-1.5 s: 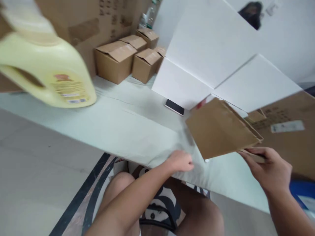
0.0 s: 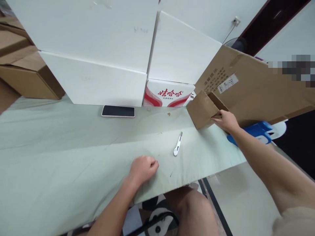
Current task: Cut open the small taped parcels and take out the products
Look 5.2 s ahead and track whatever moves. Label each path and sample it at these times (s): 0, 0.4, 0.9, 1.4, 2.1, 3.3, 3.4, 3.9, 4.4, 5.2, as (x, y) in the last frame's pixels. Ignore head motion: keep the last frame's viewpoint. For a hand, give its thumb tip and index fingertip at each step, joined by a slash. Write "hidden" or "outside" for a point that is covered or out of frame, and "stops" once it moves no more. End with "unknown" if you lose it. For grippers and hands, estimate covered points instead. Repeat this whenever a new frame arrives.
small brown cardboard parcel: (206, 109) (200, 100) stops
small brown cardboard parcel: (33, 75) (33, 75) (33, 75) (17, 79) (20, 96) (133, 156) (133, 162) (144, 172) (154, 175) (153, 175)
white utility knife: (178, 144) (178, 144) (178, 144) hidden hidden (183, 138) (183, 140) (206, 149) (194, 192) (187, 195)
left hand: (154, 162)/(150, 173) (154, 161)/(150, 172) (146, 167)/(145, 175) (106, 173)/(97, 185) (90, 161)/(85, 174) (106, 163)/(104, 148) (105, 169)/(104, 154) (120, 182)/(115, 161) (134, 184)/(129, 162) (135, 184)/(131, 162)
right hand: (211, 118)/(217, 117) (202, 106)/(206, 99) (163, 123)/(160, 112) (14, 97)/(9, 77) (29, 115)/(23, 93) (180, 150)/(179, 142) (183, 148)/(182, 140) (183, 178)/(185, 145) (180, 196)/(174, 190) (163, 197)/(162, 200)

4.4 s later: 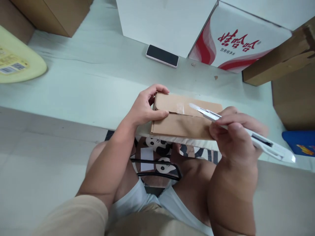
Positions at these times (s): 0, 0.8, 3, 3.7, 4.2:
small brown cardboard parcel: (186, 117) (185, 117) (198, 121) (195, 121) (191, 118)
white utility knife: (244, 133) (225, 134) hidden hidden hidden
left hand: (168, 113)/(167, 96) (170, 113)/(169, 96) (171, 102)/(161, 114) (173, 112)/(160, 113) (173, 110)/(161, 113)
right hand: (228, 128)/(217, 124) (200, 128)/(197, 130) (263, 134)/(226, 132) (209, 126)/(221, 131) (207, 135)/(206, 137)

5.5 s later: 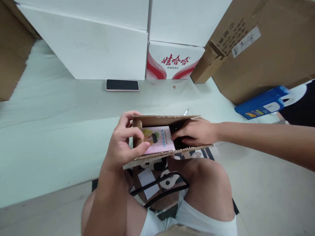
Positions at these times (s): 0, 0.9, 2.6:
small brown cardboard parcel: (170, 136) (167, 138) (69, 116)
pink product box: (158, 140) (154, 142) (165, 120)
left hand: (147, 141)/(140, 146) (145, 143)/(136, 149) (159, 133)/(154, 119)
right hand: (182, 141)/(172, 143) (157, 138)/(155, 138) unknown

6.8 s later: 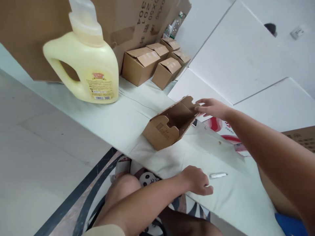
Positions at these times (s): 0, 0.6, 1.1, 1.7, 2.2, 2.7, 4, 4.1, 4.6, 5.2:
small brown cardboard parcel: (171, 124) (261, 166) (272, 180) (259, 150) stops
small brown cardboard parcel: (166, 73) (166, 73) (166, 73) (166, 73) (166, 73) (165, 71) (202, 139) (205, 142) (211, 166) (216, 178)
white utility knife: (218, 175) (218, 175) (218, 175) (218, 175) (218, 175) hidden (219, 171) (219, 170) (243, 192) outside
left hand: (213, 190)/(202, 190) (210, 195)/(202, 193) (212, 194)/(203, 196) (210, 182)/(202, 183) (209, 174)/(200, 178) (193, 158)/(182, 160) (194, 125)/(195, 122) (198, 130)/(197, 127) (213, 159)/(207, 141) (220, 174)/(213, 156)
right hand: (195, 110)/(196, 107) (282, 197)/(280, 190) (294, 213)/(296, 209) (282, 161)/(265, 156) (214, 130)/(211, 129) (158, 79)/(162, 69) (212, 171)/(211, 171) (211, 170)/(211, 173) (247, 195)/(247, 186) outside/(292, 218)

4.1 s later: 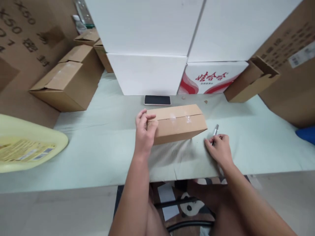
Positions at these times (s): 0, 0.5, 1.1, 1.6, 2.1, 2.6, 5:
small brown cardboard parcel: (176, 123) (200, 144) (212, 154) (225, 156) (220, 155) (201, 151) (207, 161)
white utility knife: (215, 134) (241, 146) outside (282, 172) (261, 153) (249, 141) (219, 138)
left hand: (155, 121)/(154, 118) (184, 144)/(174, 124) (200, 155)/(189, 135) (203, 161)/(194, 141) (200, 157)/(181, 135) (184, 144)/(171, 141) (219, 167)/(215, 161)
right hand: (207, 140)/(208, 142) (247, 149)/(245, 137) outside/(289, 172) (256, 163)/(239, 169) unknown

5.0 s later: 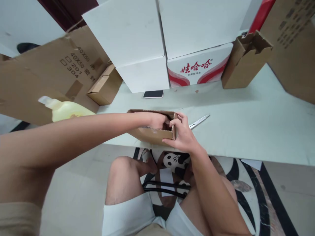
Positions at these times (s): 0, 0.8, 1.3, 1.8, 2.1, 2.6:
small brown cardboard parcel: (153, 128) (152, 125) (147, 115) (117, 103) stops
white product box with teal logo: hidden (147, 112) (129, 111) (107, 109) (150, 125) (170, 85)
left hand: (162, 134)/(166, 132) (152, 121)/(139, 107) unknown
right hand: (162, 141)/(168, 127) (159, 140)/(165, 125) (158, 125)/(171, 110) (143, 119)/(146, 112) (151, 136)/(159, 117) (168, 93)/(174, 86)

